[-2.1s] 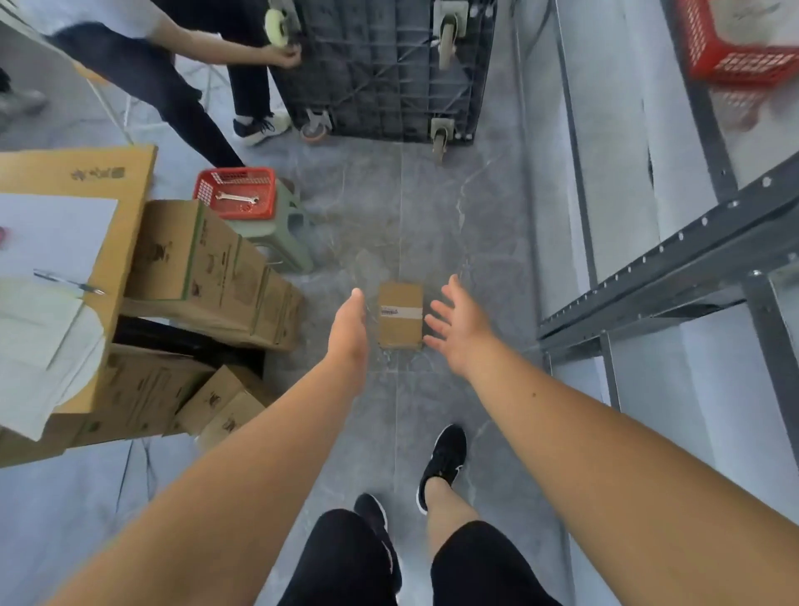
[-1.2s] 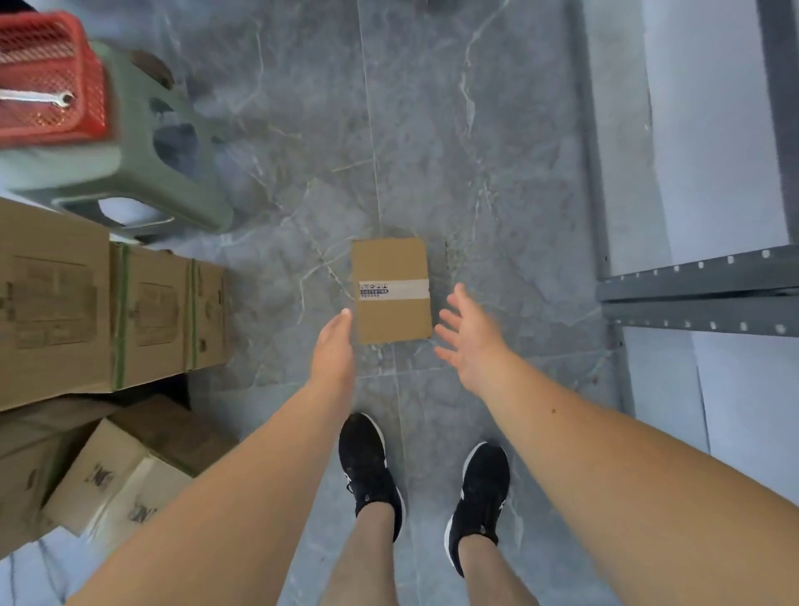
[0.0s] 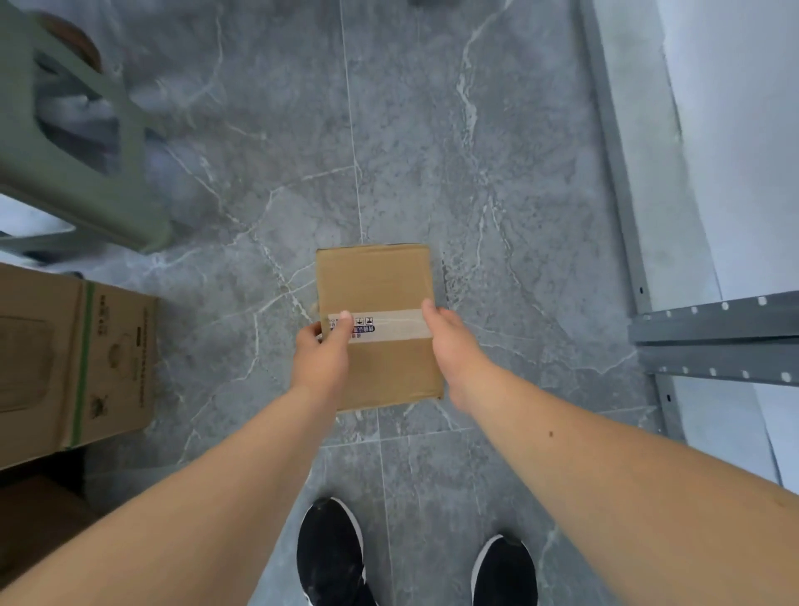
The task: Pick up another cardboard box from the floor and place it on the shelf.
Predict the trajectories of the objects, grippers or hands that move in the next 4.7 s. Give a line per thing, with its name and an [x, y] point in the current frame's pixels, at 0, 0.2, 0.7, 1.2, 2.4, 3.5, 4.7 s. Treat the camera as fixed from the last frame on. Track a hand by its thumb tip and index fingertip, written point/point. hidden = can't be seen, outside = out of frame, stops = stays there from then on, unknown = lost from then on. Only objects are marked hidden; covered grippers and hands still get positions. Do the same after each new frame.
small taped cardboard box with labels: [378, 326] [384, 287] hidden hidden hidden hidden hidden
left hand: [341, 311]/[328, 321] [338, 267]/[319, 286] unknown
right hand: [425, 299]/[426, 310] [446, 251]/[443, 264] unknown

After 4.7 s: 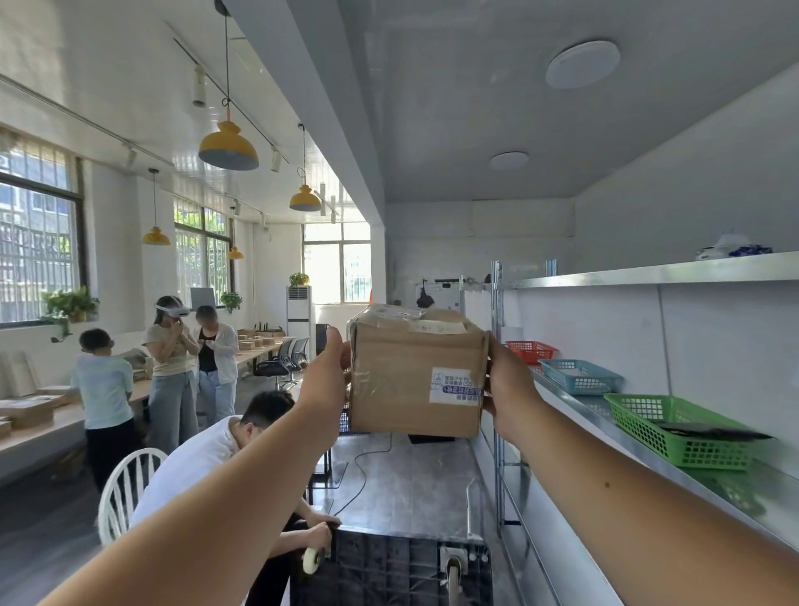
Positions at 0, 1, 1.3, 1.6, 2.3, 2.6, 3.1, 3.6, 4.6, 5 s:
small taped cardboard box with labels: [416, 372] [399, 371] [400, 382] [400, 380] [396, 362] [390, 356] [393, 341] [378, 303] [418, 310] [419, 312]
left hand: [332, 330]/[371, 346] [323, 341]/[362, 354] [353, 344]/[357, 353] [364, 341]/[344, 338] [364, 335]/[342, 330] [363, 330]/[311, 297] [351, 329]/[306, 331] [331, 318]/[299, 346] [357, 392]/[305, 302] [345, 401]/[344, 341]
right hand: [484, 333]/[462, 347] [468, 341]/[446, 361] [450, 355]/[443, 360] [443, 355]/[438, 351] [415, 362]/[435, 308] [425, 371]/[443, 330] [447, 339]/[461, 336] [444, 314]/[453, 317] [477, 278]/[469, 299] [456, 285]/[436, 291]

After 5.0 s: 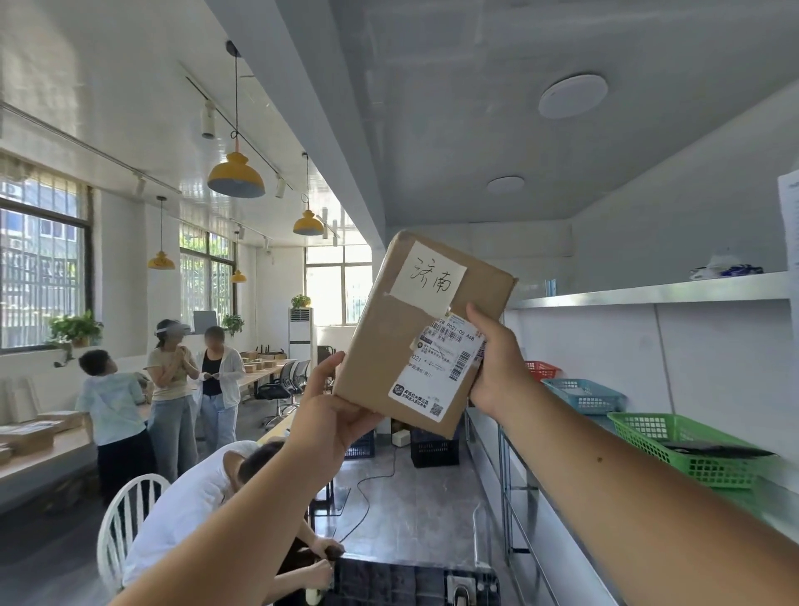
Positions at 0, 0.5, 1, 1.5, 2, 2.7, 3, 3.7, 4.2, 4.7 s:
small taped cardboard box with labels: [424, 334] [411, 346] [413, 337] [453, 344] [532, 363] outside hidden hidden hidden hidden
left hand: [354, 421]/[353, 362] [349, 351]/[355, 364] [346, 336]/[358, 338] [394, 340]/[404, 341] [462, 353]/[483, 358] outside unknown
right hand: [459, 308]/[440, 314] [463, 304]/[433, 316] [474, 303]/[443, 317] [520, 314]/[479, 329] [615, 340]/[568, 357] unknown

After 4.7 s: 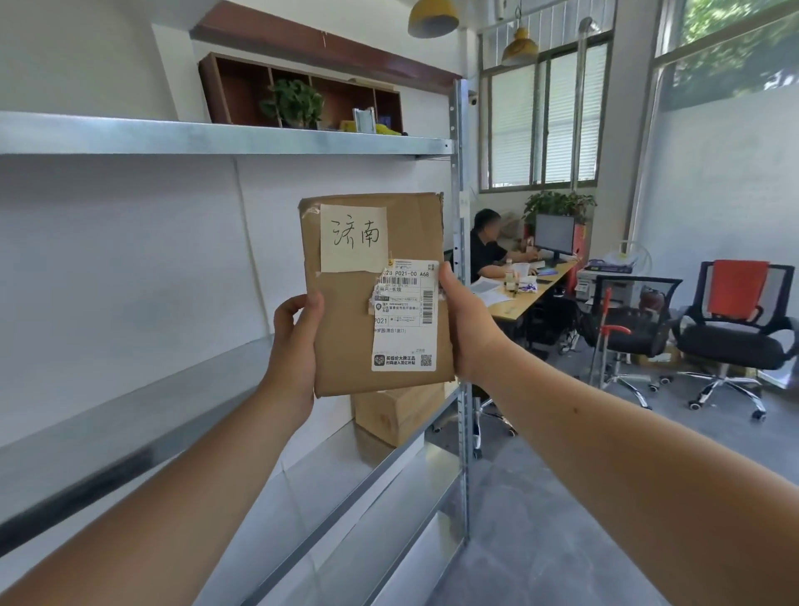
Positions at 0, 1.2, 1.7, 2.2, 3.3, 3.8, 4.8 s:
small taped cardboard box with labels: [377, 294] [462, 237] [473, 233] [453, 242] [423, 263] [417, 271] [411, 267]
left hand: [315, 291]/[318, 301] [446, 234]/[428, 245] [453, 237]/[447, 243] [437, 241]/[428, 250] [395, 236]/[385, 240] [423, 247]/[390, 244] [410, 263]/[395, 243]
right hand: [437, 266]/[402, 289] [487, 218]/[473, 230] [493, 216]/[482, 228] [479, 225]/[459, 237] [443, 254]/[440, 279] [425, 266]/[424, 285] [426, 256]/[414, 270]

